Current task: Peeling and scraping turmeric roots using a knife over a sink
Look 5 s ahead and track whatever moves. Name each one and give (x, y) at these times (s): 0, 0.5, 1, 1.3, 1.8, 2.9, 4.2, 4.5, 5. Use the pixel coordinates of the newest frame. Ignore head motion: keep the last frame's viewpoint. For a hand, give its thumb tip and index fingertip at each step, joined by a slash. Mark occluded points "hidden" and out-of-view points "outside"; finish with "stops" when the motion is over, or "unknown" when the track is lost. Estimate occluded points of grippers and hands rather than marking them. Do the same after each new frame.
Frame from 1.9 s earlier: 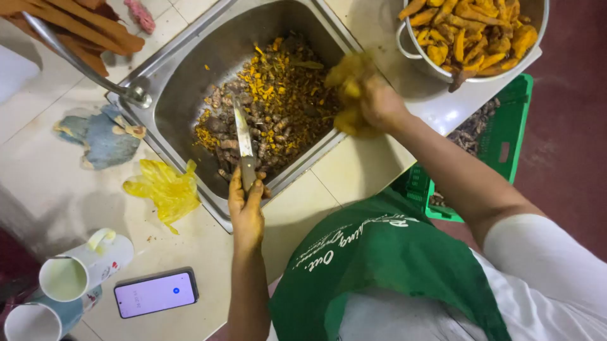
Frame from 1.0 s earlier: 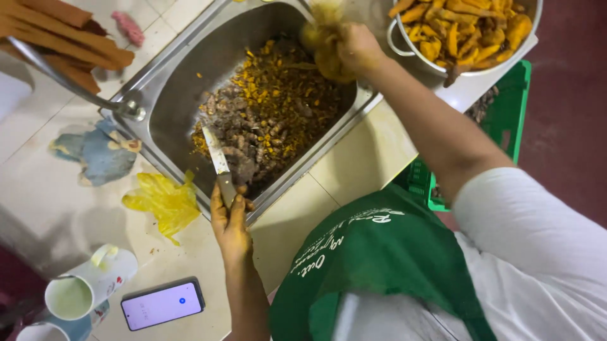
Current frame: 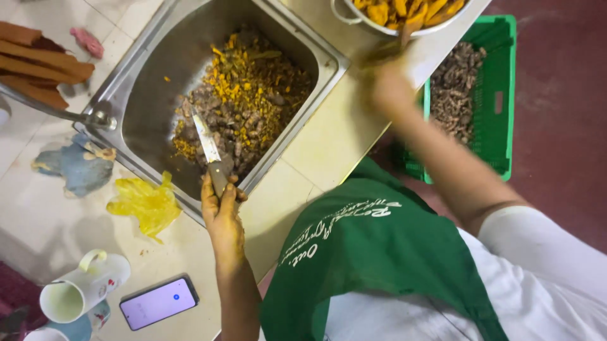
small kitchen knife: (212, 156) (179, 190) (182, 183) (242, 143) (277, 92) (274, 109) (230, 127) stops
yellow-stained cloth: (377, 72) (347, 68) (322, 92) (302, 141) (272, 138) stops
turmeric root: hidden hidden hidden hidden hidden hidden (223, 136) (231, 125) (223, 132)
left hand: (229, 184)/(211, 166) (207, 214)/(189, 201) (209, 206)/(191, 193) (261, 169)/(243, 152) (288, 146)/(268, 119) unknown
right hand: (379, 84)/(382, 73) (340, 92)/(349, 60) (348, 110)/(329, 71) (298, 127)/(300, 82) (275, 115)/(273, 99) (277, 102)/(260, 111) (231, 140)/(241, 131) (225, 135)/(232, 125) (238, 132)/(252, 127)

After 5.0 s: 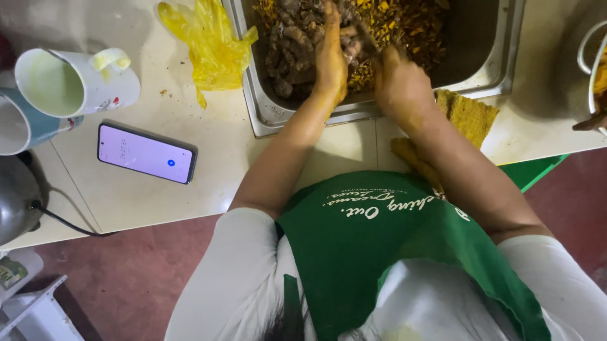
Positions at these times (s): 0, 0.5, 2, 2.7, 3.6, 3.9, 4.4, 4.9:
small kitchen knife: (371, 46) (376, 47) (352, 59) (366, 48) (377, 65) (366, 59) (357, 67) (378, 65)
turmeric root: (350, 45) (345, 45) (345, 46) (348, 46) (355, 46) (340, 60) (340, 70) (339, 72)
left hand: (328, 14)/outside (306, 21)/(307, 10) (319, 26)/(357, 19) (330, 28)/(340, 25) (350, 24)/(354, 29) (337, 35)/(342, 27) (342, 45)/(350, 41) (342, 51)/(350, 46)
right hand: (371, 62)/(383, 70) (378, 68)/(384, 69) (355, 67)/(356, 35) (366, 27)/(360, 55) (370, 43)/(369, 46) (370, 63)/(387, 61) (360, 73)/(373, 84) (380, 62)/(391, 70)

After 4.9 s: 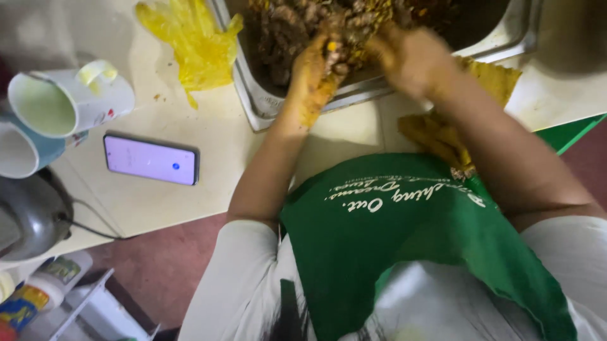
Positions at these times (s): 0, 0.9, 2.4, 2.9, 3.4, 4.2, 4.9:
small kitchen knife: (372, 40) (346, 41) (350, 16) (353, 24) (380, 20) (361, 56) (390, 18)
turmeric root: (332, 53) (338, 58) (333, 39) (333, 30) (343, 19) (354, 23) (356, 21)
left hand: (332, 29)/(340, 22) (334, 29)/(344, 26) (331, 18)/outside outside outside outside outside
right hand: (372, 37)/(388, 44) (354, 47)/(368, 61) (360, 23)/(373, 31) (357, 43)/(367, 40) (390, 55)/(387, 47) (377, 69)/(384, 65) (388, 57)/(396, 38)

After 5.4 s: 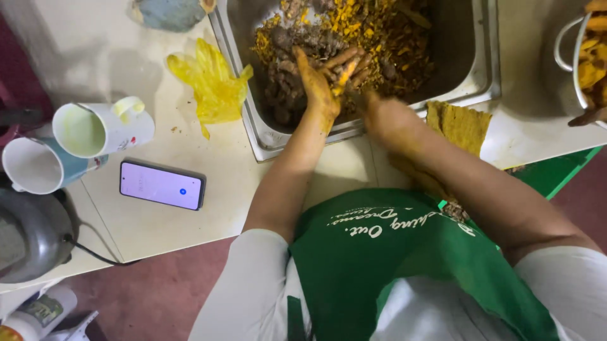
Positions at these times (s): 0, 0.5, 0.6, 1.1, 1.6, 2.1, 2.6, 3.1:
small kitchen knife: (357, 97) (360, 99) (377, 68) (365, 93) (367, 80) (353, 93) (362, 86) (369, 74)
turmeric root: (346, 74) (349, 69) (349, 70) (349, 69) (359, 65) (349, 75) stops
left hand: (296, 47)/(356, 48) (309, 39)/(362, 45) (311, 38)/(365, 46) (309, 37)/(363, 47) (316, 37)/(369, 41) (308, 56)/(354, 54) (314, 57)/(361, 55) (313, 59)/(354, 54)
right hand: (365, 108)/(375, 100) (372, 109)/(378, 104) (382, 100)/(386, 87) (371, 104)/(380, 95) (369, 92)/(378, 87) (364, 102)/(372, 98) (370, 94)/(378, 86) (376, 97)/(380, 81)

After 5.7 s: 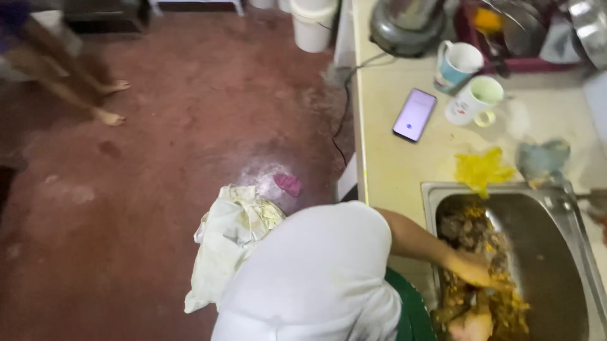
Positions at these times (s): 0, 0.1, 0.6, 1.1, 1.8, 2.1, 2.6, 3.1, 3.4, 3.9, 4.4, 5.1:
small kitchen knife: hidden (479, 324) (516, 274) (518, 262) (509, 268) (504, 265) (504, 265) (500, 269) (496, 267) (479, 259) (495, 265) (503, 268)
turmeric root: hidden hidden (491, 256) (499, 246) (502, 251) (507, 250) (490, 250) (498, 254) (498, 255) (491, 251) (496, 257) (508, 257)
left hand: (519, 292)/(498, 289) (515, 298)/(502, 304) (516, 225)/(523, 258) (519, 216)/(524, 250) (531, 227)/(521, 256) (537, 225)/(524, 260) (513, 225)/(510, 255) (512, 224)/(510, 255) (516, 233)/(513, 259) (510, 225)/(505, 248) (509, 237)/(509, 260) (522, 236)/(524, 259)

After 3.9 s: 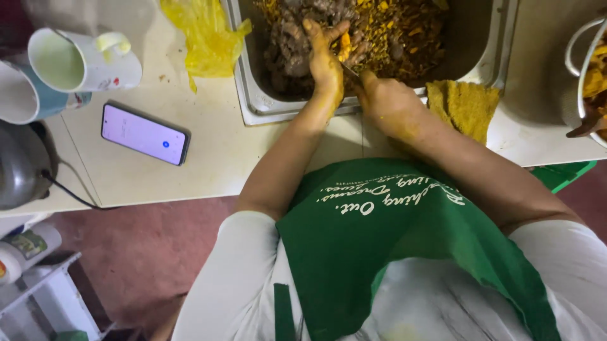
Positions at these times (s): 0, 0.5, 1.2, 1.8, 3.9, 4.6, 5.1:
small kitchen knife: (355, 77) (363, 71) (368, 65) (361, 85) hidden (371, 37) (389, 27)
turmeric root: (344, 46) (352, 44) (353, 45) (352, 48) (332, 52) (349, 46) (355, 49)
left hand: (308, 23)/(339, 19) (326, 27)/(356, 23) (324, 28)/(355, 17) (339, 35)/(348, 7) (297, 25)/(338, 28) (320, 9)/(359, 16) (323, 24)/(336, 11)
right hand: (364, 89)/(371, 91) (365, 83)/(373, 88) (366, 82)/(378, 88) (363, 92)/(375, 95) (581, 95)/(562, 125) (366, 54)/(378, 54) (378, 46)/(396, 52)

